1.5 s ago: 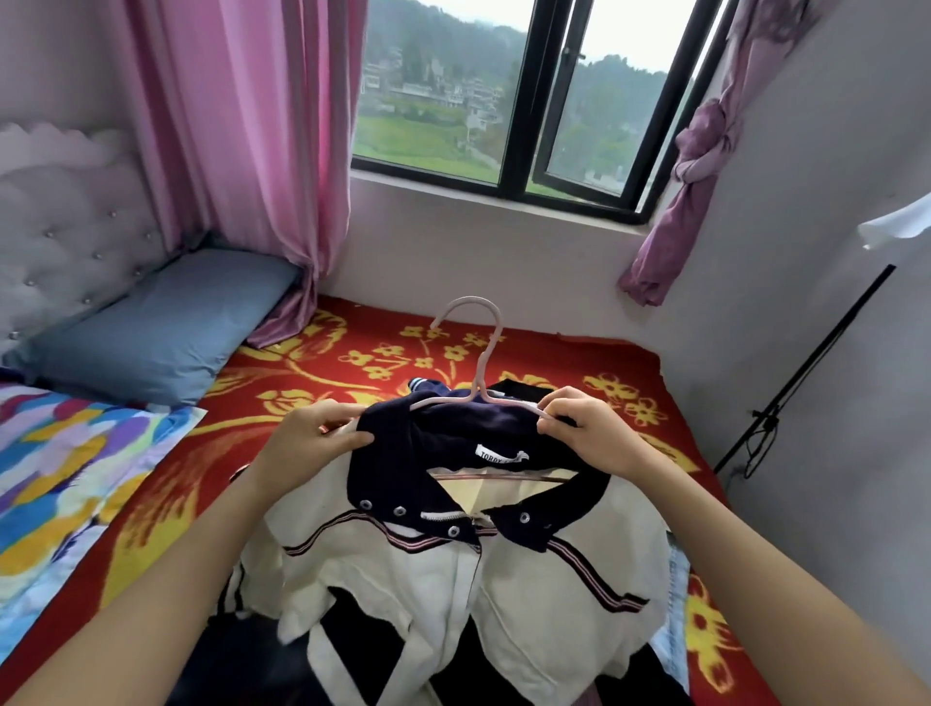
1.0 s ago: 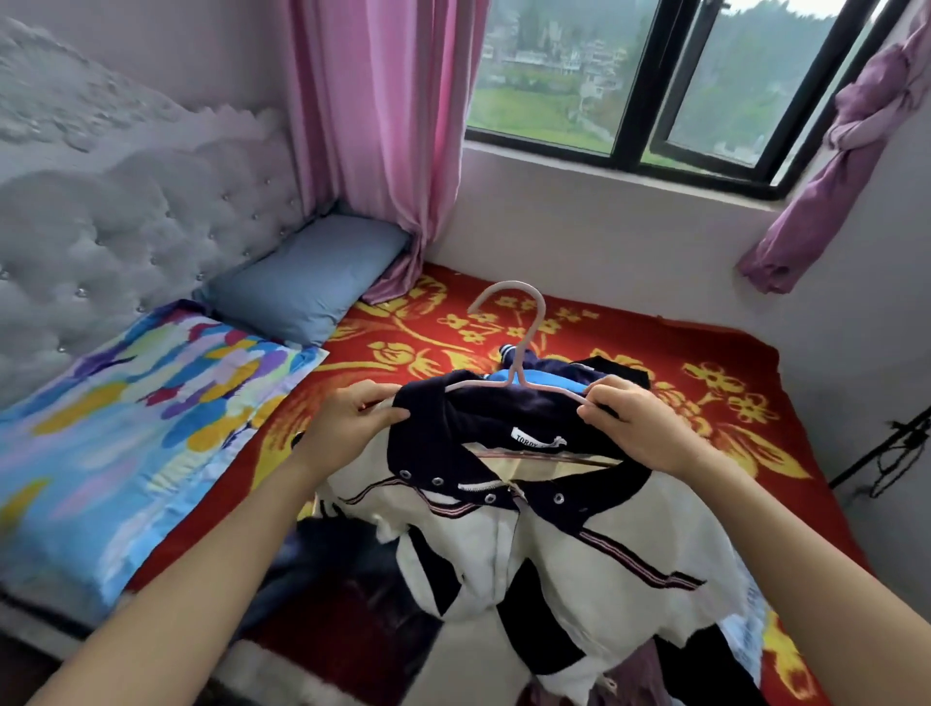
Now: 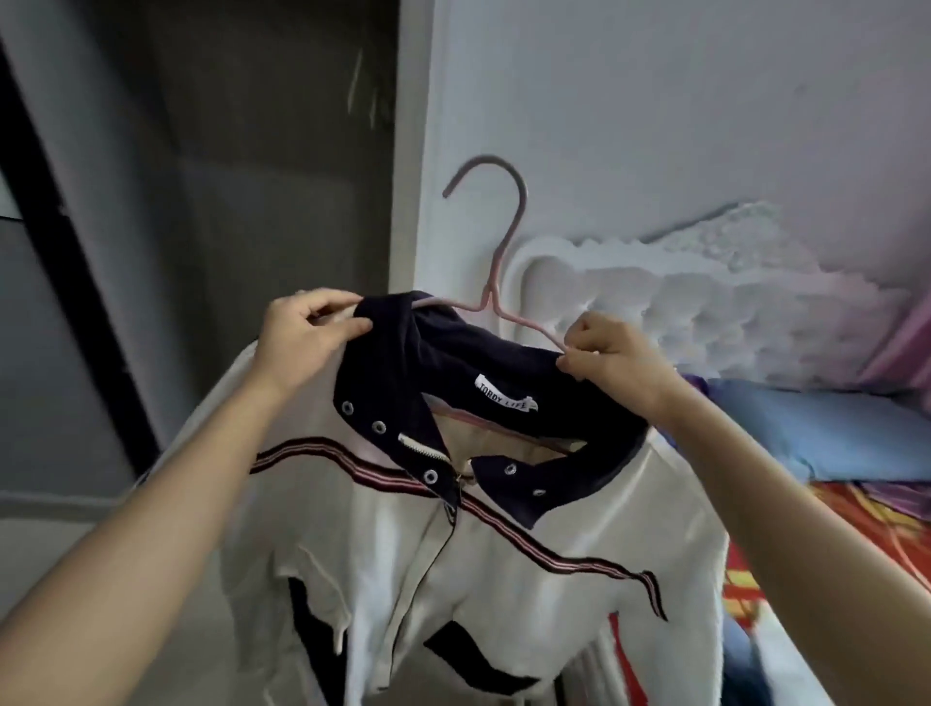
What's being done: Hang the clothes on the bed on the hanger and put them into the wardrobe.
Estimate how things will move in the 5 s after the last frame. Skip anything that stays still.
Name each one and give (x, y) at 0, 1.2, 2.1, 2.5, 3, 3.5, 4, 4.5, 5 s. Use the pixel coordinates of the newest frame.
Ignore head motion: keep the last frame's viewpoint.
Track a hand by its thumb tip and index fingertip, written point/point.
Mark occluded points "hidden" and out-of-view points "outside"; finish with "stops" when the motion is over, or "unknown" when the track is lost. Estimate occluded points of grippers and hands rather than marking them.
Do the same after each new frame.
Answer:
white jacket with navy collar: (458, 539) (246, 270) (78, 65) (64, 64) (70, 80) (36, 78) (51, 80) stops
pink hanger: (490, 298) (218, 181) outside outside outside outside outside outside hidden
left hand: (365, 323)/(363, 292) (60, 240)/(62, 229) outside outside outside outside (4, 19)/outside (200, 97)/(192, 77) (278, 136)/(275, 116)
right hand: (553, 362)/(573, 378) (237, 210)/(239, 210) (127, 6)/(135, 13) outside (89, 3)/(97, 7) outside/(67, 3) (107, 14)/(129, 32) (297, 42)/(307, 34) (370, 83)/(375, 77)

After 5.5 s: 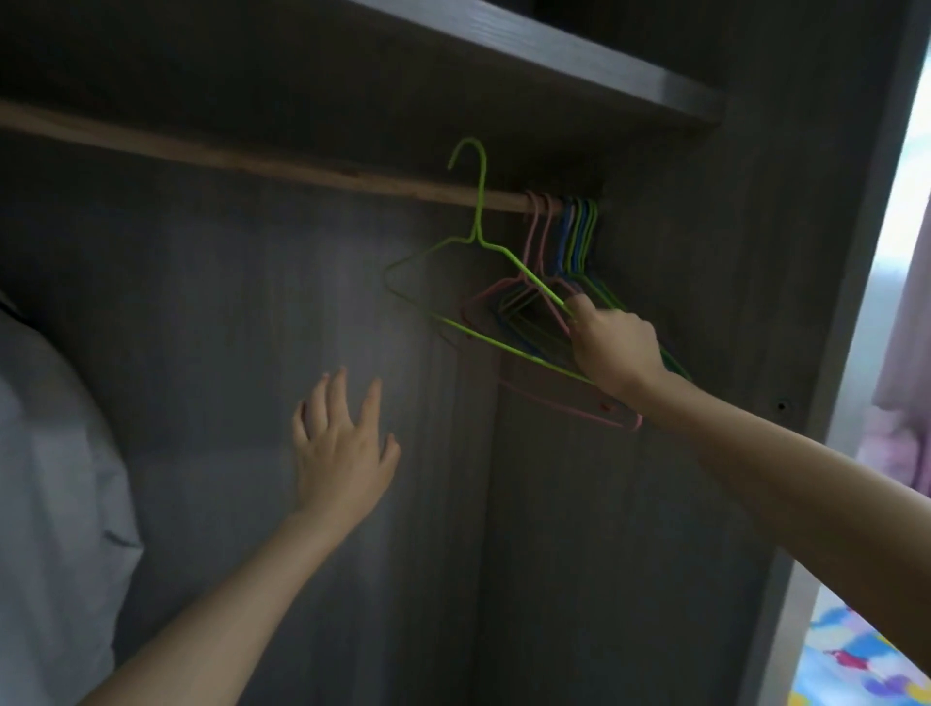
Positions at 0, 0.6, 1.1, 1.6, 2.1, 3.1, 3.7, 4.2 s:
lime green hanger: (492, 284) (450, 587) outside outside hidden hidden hidden hidden
left hand: (381, 457)/(364, 397) (389, 571)/(401, 558) outside outside outside unknown
right hand: (580, 324)/(575, 306) (653, 641)/(656, 623) outside unknown

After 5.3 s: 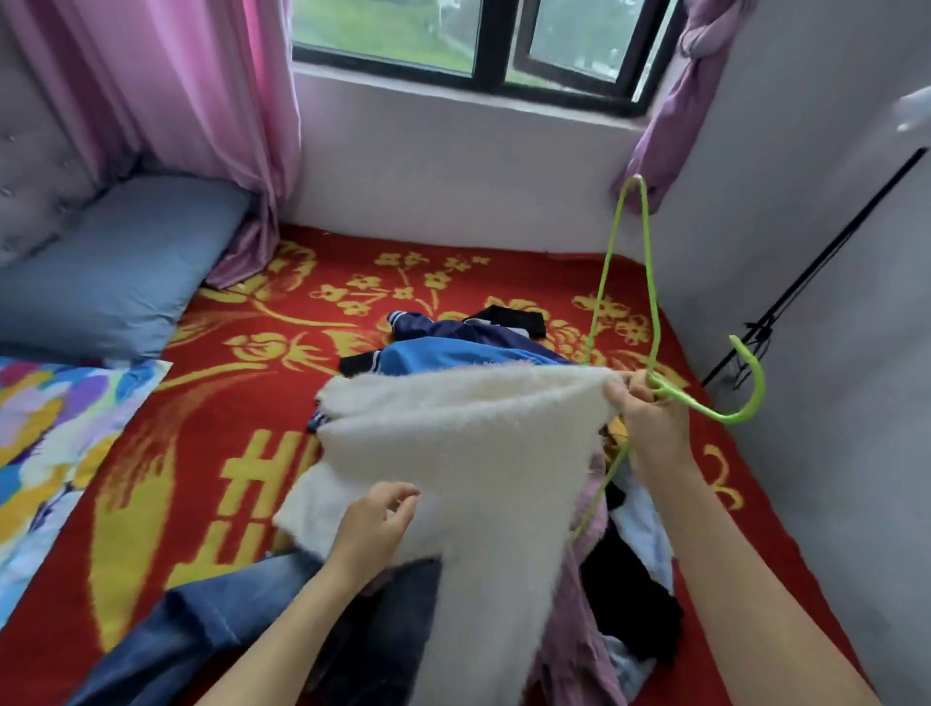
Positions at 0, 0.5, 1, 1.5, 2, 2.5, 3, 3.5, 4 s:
lime green hanger: (628, 371) (676, 293) (799, 404) (677, 398) (580, 518) (582, 539) (596, 563) (687, 597) (636, 592)
fluffy white sweater: (465, 466) (443, 590) (523, 641) (516, 557) (491, 630) (494, 643) (492, 648) (503, 643) (510, 643)
left hand: (408, 495)/(417, 490) (469, 424)/(483, 407) (567, 545)/(572, 551) (492, 435)/(463, 427) (430, 587)/(431, 566) (436, 586)/(427, 596) (423, 573)/(433, 588) (424, 559)/(436, 584) (435, 546)/(435, 564)
right hand: (602, 384)/(640, 404) (645, 395)/(758, 413) (751, 496)/(874, 560) (663, 431)/(722, 442) (579, 542)/(600, 555) (581, 554)/(617, 576) (587, 555)/(621, 584) (703, 581)/(686, 580) (621, 585)/(640, 602)

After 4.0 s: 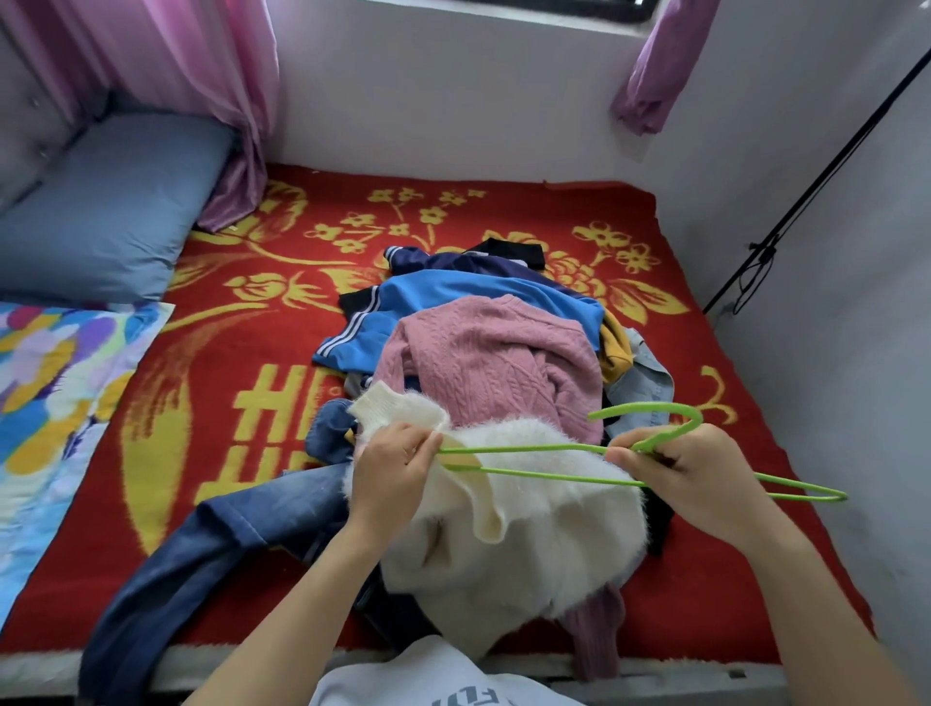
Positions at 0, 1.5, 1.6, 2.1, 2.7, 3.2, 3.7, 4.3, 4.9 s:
lime green hanger: (618, 459) (569, 387) (541, 353) (485, 340) (480, 368) (430, 144) (379, 134) (449, 209) (520, 194)
fluffy white sweater: (509, 527) (493, 502) (476, 495) (470, 498) (503, 495) (479, 370) (454, 352) (467, 378) (462, 374)
left hand: (434, 434)/(435, 450) (501, 374)/(502, 372) (467, 352)/(473, 346) (419, 353)/(430, 321) (407, 360)/(418, 346) (308, 155)/(312, 126) (268, 152)/(265, 125) (347, 222)/(350, 198) (272, 228)/(275, 217)
right hand: (604, 452)/(621, 466) (622, 407)/(619, 401) (587, 442)/(582, 439) (579, 504)/(570, 453) (731, 405)/(734, 416) (729, 295)/(790, 222) (663, 262)/(673, 269) (616, 291)/(655, 320) (655, 314)/(652, 314)

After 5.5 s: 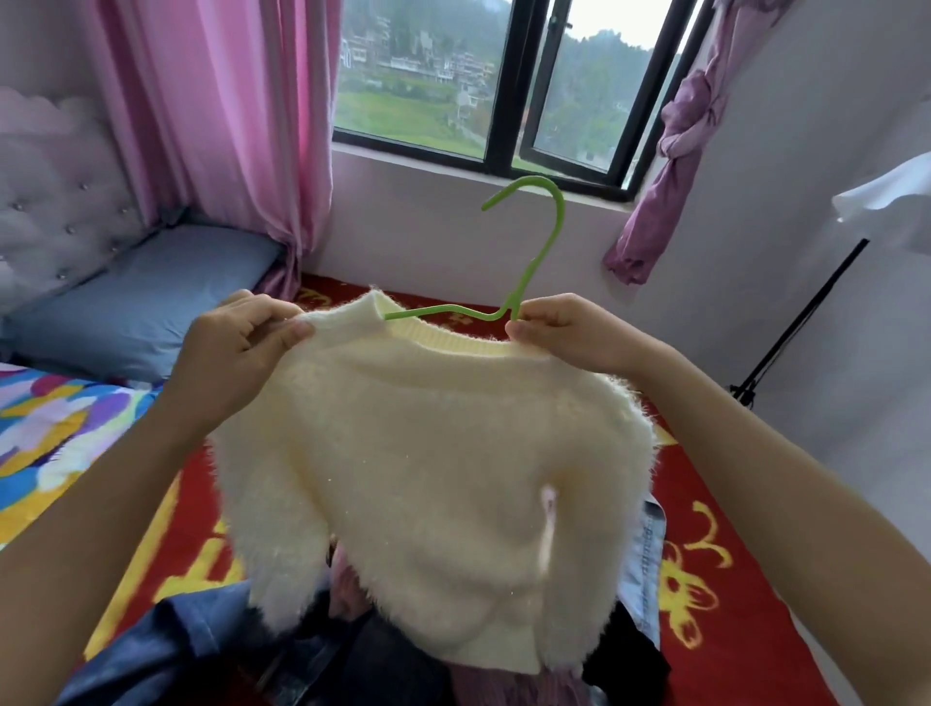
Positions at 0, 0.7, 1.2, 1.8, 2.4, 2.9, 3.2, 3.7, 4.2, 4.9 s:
lime green hanger: (502, 316) (213, 193) hidden hidden hidden hidden hidden hidden hidden hidden
fluffy white sweater: (444, 480) (231, 469) hidden hidden hidden hidden hidden hidden hidden hidden
left hand: (302, 321)/(300, 313) outside unknown
right hand: (502, 324)/(526, 348) (238, 208)/(280, 233) unknown

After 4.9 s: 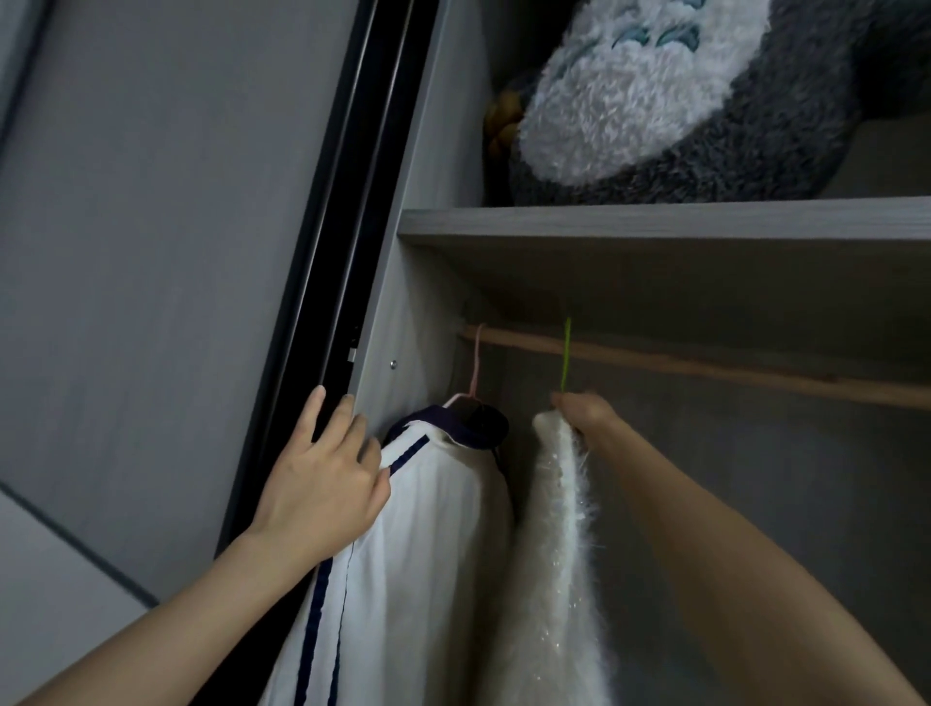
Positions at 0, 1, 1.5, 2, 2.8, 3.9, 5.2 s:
lime green hanger: (563, 387) (508, 404) (508, 404) hidden hidden hidden hidden
fluffy white sweater: (553, 582) (483, 592) (483, 592) (483, 592) (483, 592) hidden hidden
left hand: (373, 456)/(342, 450) (420, 457)/(402, 453) (711, 586)/(677, 596) outside/(921, 688) outside unknown
right hand: (549, 395)/(568, 399) (521, 414)/(538, 444) (894, 533)/(911, 521) outside unknown

